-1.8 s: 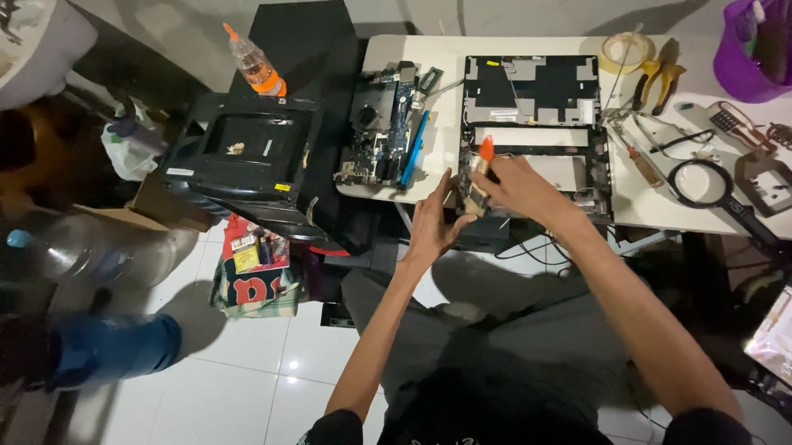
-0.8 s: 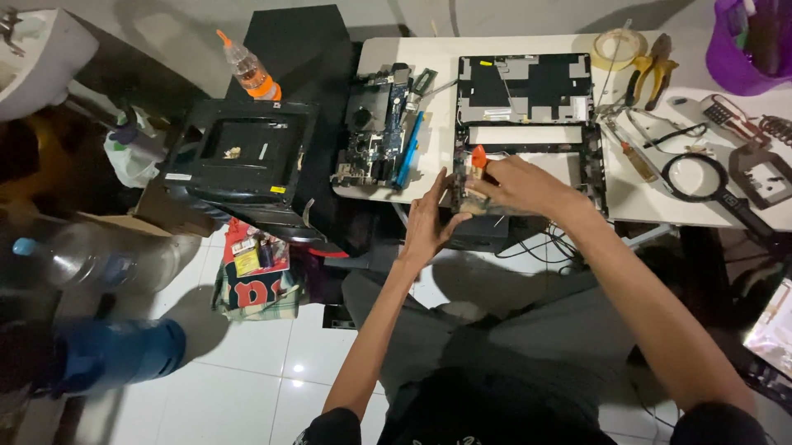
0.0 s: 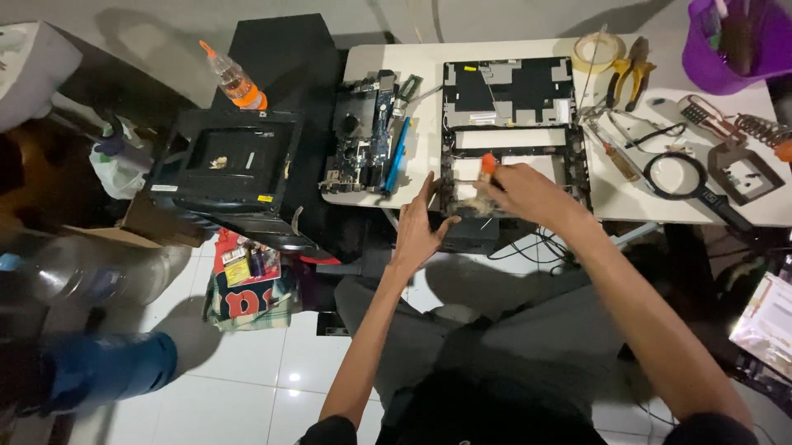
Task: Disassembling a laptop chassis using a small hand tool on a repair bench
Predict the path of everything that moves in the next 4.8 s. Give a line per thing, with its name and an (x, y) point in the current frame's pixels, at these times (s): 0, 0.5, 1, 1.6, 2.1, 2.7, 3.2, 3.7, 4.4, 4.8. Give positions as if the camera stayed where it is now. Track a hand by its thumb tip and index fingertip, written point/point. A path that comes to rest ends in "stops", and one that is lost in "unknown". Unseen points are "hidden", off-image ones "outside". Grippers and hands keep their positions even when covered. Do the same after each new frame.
small paintbrush with orange-tipped wooden handle: (485, 184) (501, 183) (481, 185) (460, 175) (503, 179) (513, 161) (482, 164) (513, 147) (508, 142) (472, 130)
right hand: (480, 183)/(501, 192) (491, 188)/(508, 193) (472, 187)/(494, 196) (456, 176)/(477, 186) (496, 181)/(520, 194) (507, 160)/(527, 178) (481, 165)/(497, 173) (501, 148)/(521, 158) (498, 140)/(518, 154) (465, 132)/(483, 146)

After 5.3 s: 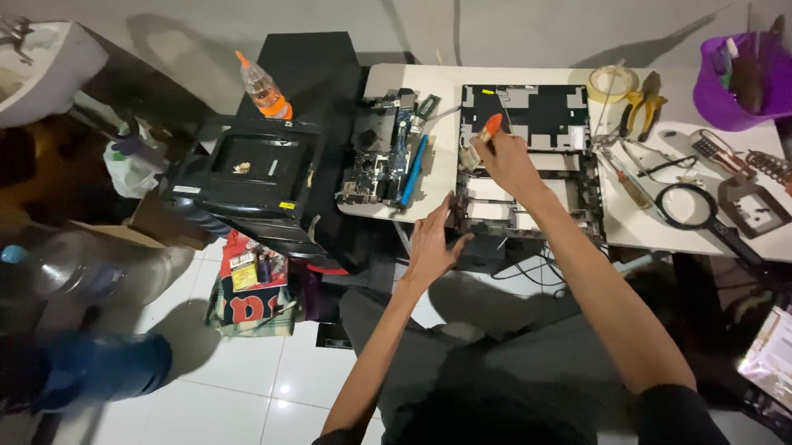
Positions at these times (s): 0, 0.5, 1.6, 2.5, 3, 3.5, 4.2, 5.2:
small paintbrush with orange-tipped wooden handle: (480, 141) (481, 140) (480, 134) (483, 144) (483, 143) (476, 171) (479, 165) (473, 178)
right hand: (476, 139)/(485, 151) (475, 136)/(486, 150) (473, 132)/(484, 144) (475, 143)/(489, 158) (477, 141)/(486, 156) (471, 167)/(483, 185) (472, 161)/(482, 182) (468, 173)/(480, 190)

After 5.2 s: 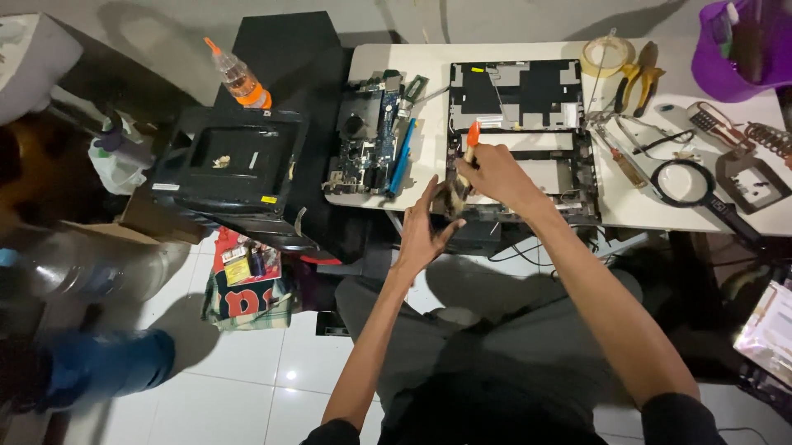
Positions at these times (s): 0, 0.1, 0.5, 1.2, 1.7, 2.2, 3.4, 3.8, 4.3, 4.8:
small paintbrush with orange-tipped wooden handle: (467, 162) (468, 151) (476, 177) (470, 156) (467, 179) (475, 177) (460, 177) (488, 176) (506, 182) (530, 192)
left hand: (466, 219)/(437, 174) (465, 219)/(437, 173) (464, 218)/(437, 171) (465, 216)/(435, 171) (464, 218)/(437, 172) (465, 217)/(436, 170) (462, 217)/(435, 171) (463, 216)/(436, 171) (462, 217)/(439, 172) (464, 216)/(460, 192)
right hand: (461, 157)/(474, 175) (461, 147)/(476, 165) (469, 173)/(484, 189) (465, 160)/(477, 178) (461, 176)/(478, 191) (468, 180)/(489, 189) (449, 179)/(471, 190) (479, 175)/(502, 192) (503, 182)/(525, 198) (527, 196)/(549, 210)

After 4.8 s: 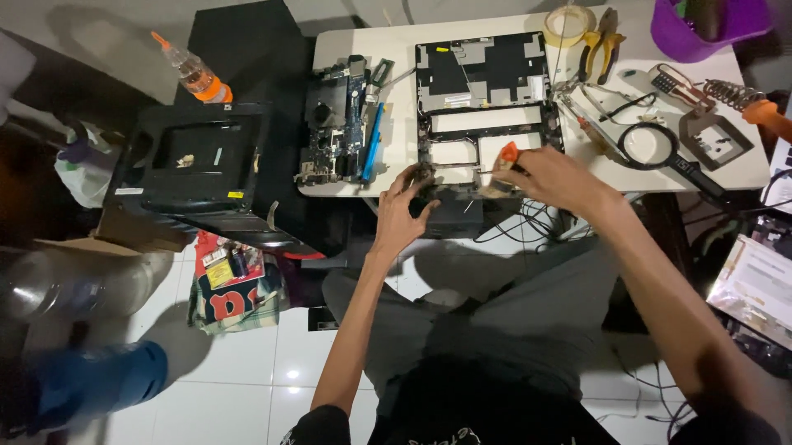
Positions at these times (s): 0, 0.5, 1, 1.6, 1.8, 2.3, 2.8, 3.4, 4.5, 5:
small paintbrush with orange-tipped wooden handle: (501, 169) (539, 173) (557, 163) (562, 180) (561, 172) (569, 180) (564, 173) (549, 167) (527, 171) (524, 169)
left hand: (440, 199)/(434, 175) (438, 198)/(436, 182) (499, 204)/(490, 189) (512, 200)/(505, 187) (509, 202)/(505, 192) (507, 201)/(502, 191) (505, 200)/(499, 192) (497, 202)/(496, 191) (474, 203)/(467, 182) (476, 202)/(464, 185)
right hand: (498, 173)/(521, 185) (539, 180)/(560, 188) (541, 165)/(564, 177) (549, 181)/(570, 191) (549, 173)/(567, 188) (560, 183)/(576, 194) (555, 175)/(567, 186) (538, 166)/(555, 188) (516, 165)/(534, 180) (510, 174)/(529, 190)

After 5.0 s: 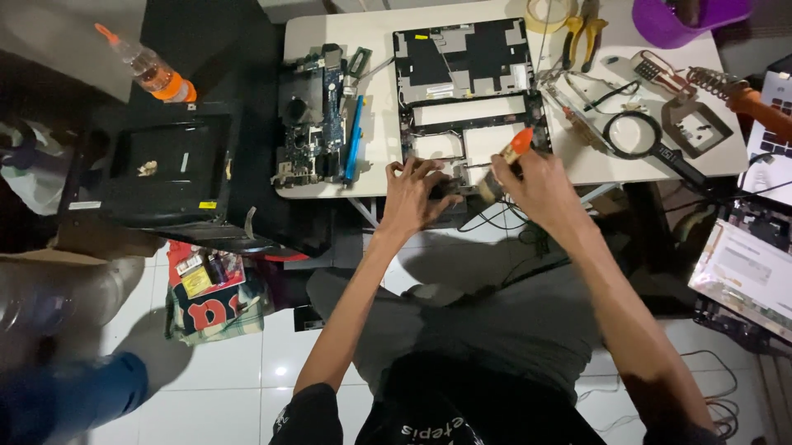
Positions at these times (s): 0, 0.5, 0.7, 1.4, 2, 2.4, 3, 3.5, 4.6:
small paintbrush with orange-tipped wooden handle: (506, 162) (487, 168) (476, 164) (477, 163) (537, 159) (585, 139) (576, 149) stops
left hand: (459, 197)/(446, 179) (457, 195)/(446, 181) (457, 193)/(446, 178) (455, 196)/(447, 177) (459, 194)/(448, 177) (456, 192)/(447, 181) (484, 189)/(488, 172) (486, 188)/(488, 177) (505, 192)/(491, 172)
right hand: (492, 168)/(512, 183) (475, 166)/(502, 180) (469, 168)/(492, 182) (473, 166)/(492, 179) (526, 163)/(549, 174) (567, 144)/(587, 156) (565, 152)/(578, 144) (560, 147)/(580, 161) (564, 152)/(577, 164)

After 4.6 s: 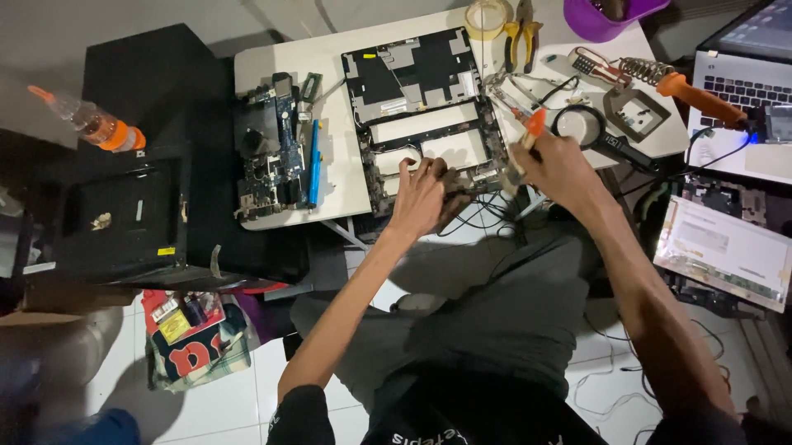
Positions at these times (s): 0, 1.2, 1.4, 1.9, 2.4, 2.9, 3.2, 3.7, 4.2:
small paintbrush with orange-tipped wooden handle: (522, 147) (519, 101) (511, 110) (506, 84) (471, 110) (497, 84) (503, 95) (506, 84) (502, 101)
right hand: (511, 154)/(527, 163) (501, 110)/(524, 132) (498, 116)/(520, 133) (493, 89)/(512, 106) (469, 117)/(491, 120) (488, 91)/(511, 99) (493, 98)/(511, 113) (497, 90)/(513, 109) (495, 103)/(511, 117)

